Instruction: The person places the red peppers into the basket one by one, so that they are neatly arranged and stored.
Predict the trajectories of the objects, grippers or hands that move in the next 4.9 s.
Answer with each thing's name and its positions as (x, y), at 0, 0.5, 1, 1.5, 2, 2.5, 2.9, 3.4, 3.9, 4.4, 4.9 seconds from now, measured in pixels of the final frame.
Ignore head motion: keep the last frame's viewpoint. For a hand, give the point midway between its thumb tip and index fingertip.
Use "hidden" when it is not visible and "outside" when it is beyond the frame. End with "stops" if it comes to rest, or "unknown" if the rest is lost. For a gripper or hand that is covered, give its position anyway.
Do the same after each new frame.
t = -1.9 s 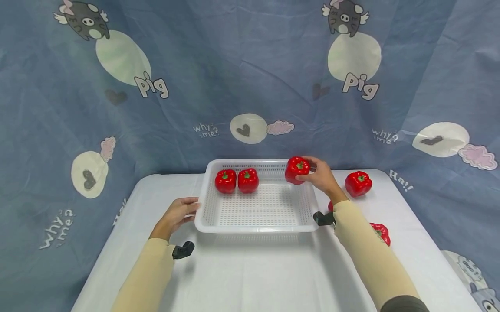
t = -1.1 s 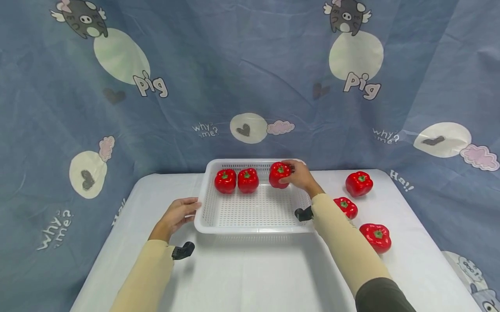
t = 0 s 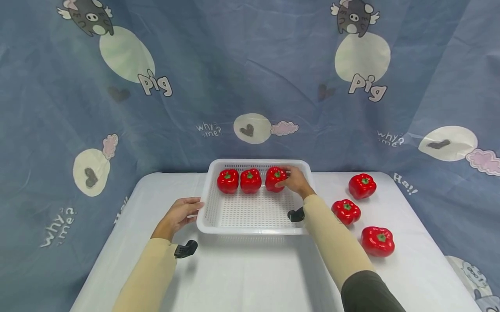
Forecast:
right hand: (270, 176) (267, 177) (267, 176) (274, 172) (292, 172) (315, 179) (329, 187) (335, 197) (334, 205) stops

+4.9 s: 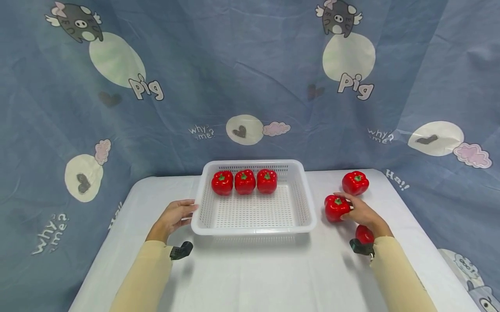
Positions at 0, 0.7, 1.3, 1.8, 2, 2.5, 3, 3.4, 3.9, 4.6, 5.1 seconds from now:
red bell pepper: (337, 208) (335, 201) (332, 193) (332, 186) (331, 183) (321, 179) (305, 179) (292, 181) (279, 184) (264, 185) (255, 188)
right hand: (329, 206) (329, 197) (327, 189) (328, 181) (327, 178) (317, 174) (302, 174) (288, 175) (274, 178) (259, 178) (249, 181)

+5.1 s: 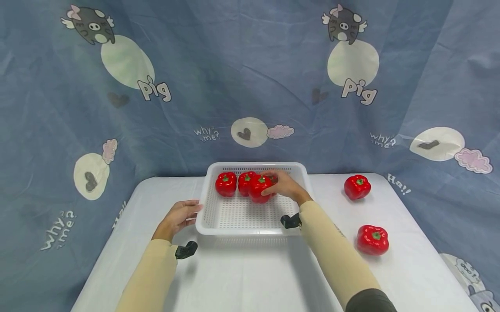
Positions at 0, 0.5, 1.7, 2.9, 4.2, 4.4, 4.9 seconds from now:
red bell pepper: (261, 188) (249, 191) (228, 201) (223, 204) stops
right hand: (253, 182) (242, 185) (221, 196) (218, 196) (281, 180) (292, 180) (315, 187)

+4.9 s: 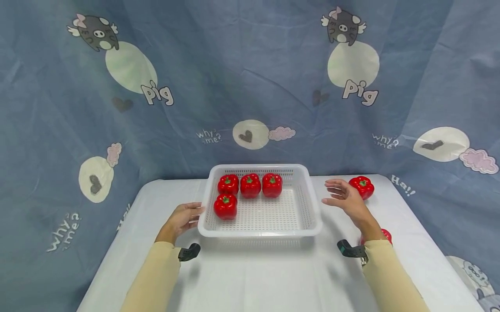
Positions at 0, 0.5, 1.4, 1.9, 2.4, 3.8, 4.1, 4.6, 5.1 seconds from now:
red bell pepper: (384, 237) (384, 237) (384, 237) (376, 241) (375, 239) (359, 216) (352, 209) (340, 201) (324, 195)
right hand: (317, 189) (337, 196) (367, 219) (365, 231) (366, 233) (352, 209) (345, 202) (335, 194) (320, 188)

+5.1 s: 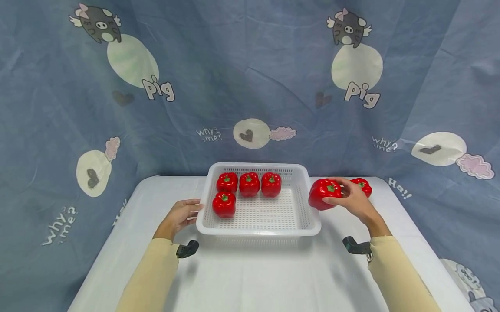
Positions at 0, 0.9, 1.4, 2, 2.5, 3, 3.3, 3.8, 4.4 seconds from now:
red bell pepper: (325, 194) (300, 188) (285, 190) (270, 192) (262, 194) (256, 198) (252, 200) (249, 203) (248, 205)
right hand: (319, 188) (293, 181) (276, 183) (262, 187) (253, 188) (246, 192) (242, 195) (240, 199) (239, 199)

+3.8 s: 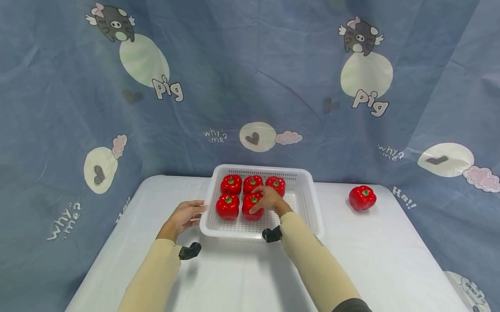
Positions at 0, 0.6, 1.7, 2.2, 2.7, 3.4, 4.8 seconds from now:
right hand: (244, 201) (243, 202) (269, 190) (288, 184) (306, 184) (337, 189) (360, 194)

